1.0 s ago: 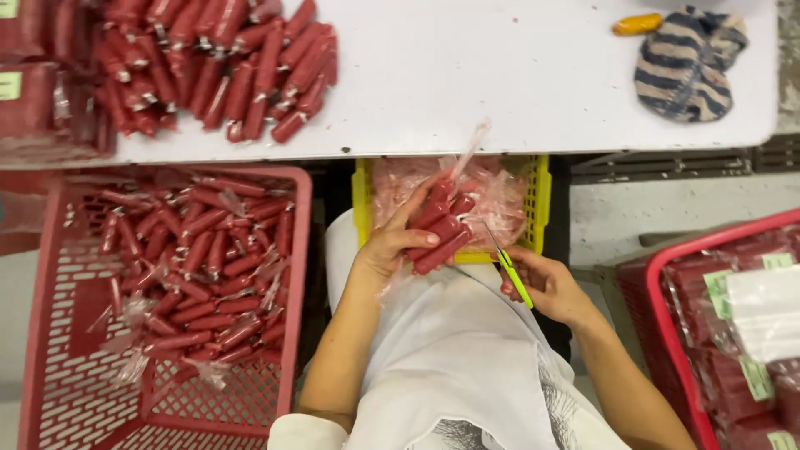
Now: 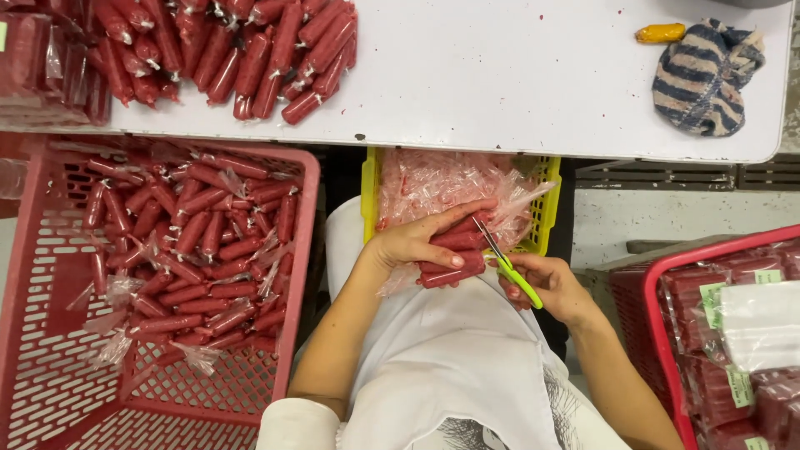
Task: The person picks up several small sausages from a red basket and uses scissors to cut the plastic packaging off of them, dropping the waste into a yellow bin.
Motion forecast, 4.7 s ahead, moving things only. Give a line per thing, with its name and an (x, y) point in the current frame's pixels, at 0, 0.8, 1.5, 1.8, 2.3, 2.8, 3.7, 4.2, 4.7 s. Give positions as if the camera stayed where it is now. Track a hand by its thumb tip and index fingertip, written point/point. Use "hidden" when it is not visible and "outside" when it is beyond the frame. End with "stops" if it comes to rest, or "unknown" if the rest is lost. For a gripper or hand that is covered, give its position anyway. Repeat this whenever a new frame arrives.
green-handled scissors: (505, 264) (511, 256) (484, 286) (476, 250) (474, 246) (476, 246) (483, 244) (477, 238) (457, 244)
bunch of small red sausages: (455, 249) (449, 247) (420, 176) (430, 166) (431, 163) (429, 161) (431, 167) (415, 168) (397, 170)
left hand: (463, 268)/(494, 204) (457, 260)/(482, 209) (438, 172)/(379, 137) (431, 150)/(390, 139) (427, 151)/(397, 142) (425, 149)/(393, 134) (420, 151)/(415, 138) (410, 158)/(392, 140) (396, 166)/(371, 142)
right hand: (504, 294)/(496, 263) (508, 285)/(506, 250) (487, 309)/(477, 272) (470, 270)/(475, 252) (469, 270)/(466, 243) (469, 273)/(467, 241) (478, 268)/(469, 242) (479, 263)/(463, 242) (460, 270)/(458, 262)

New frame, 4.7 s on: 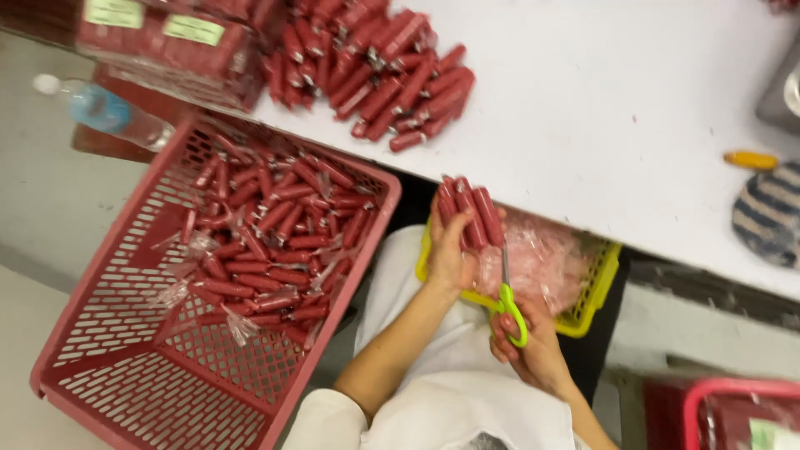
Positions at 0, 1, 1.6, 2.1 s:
green-handled scissors: (506, 295) (530, 299) (548, 179) (558, 156)
bunch of small red sausages: (470, 212) (396, 48) hidden hidden
left hand: (471, 209)/(453, 183) (445, 92)/(427, 38) (254, 207)/(250, 192) (151, 293)/(154, 283)
right hand: (503, 319)/(502, 312) (519, 318)/(518, 301) (537, 201)/(539, 178) (547, 145)/(544, 154)

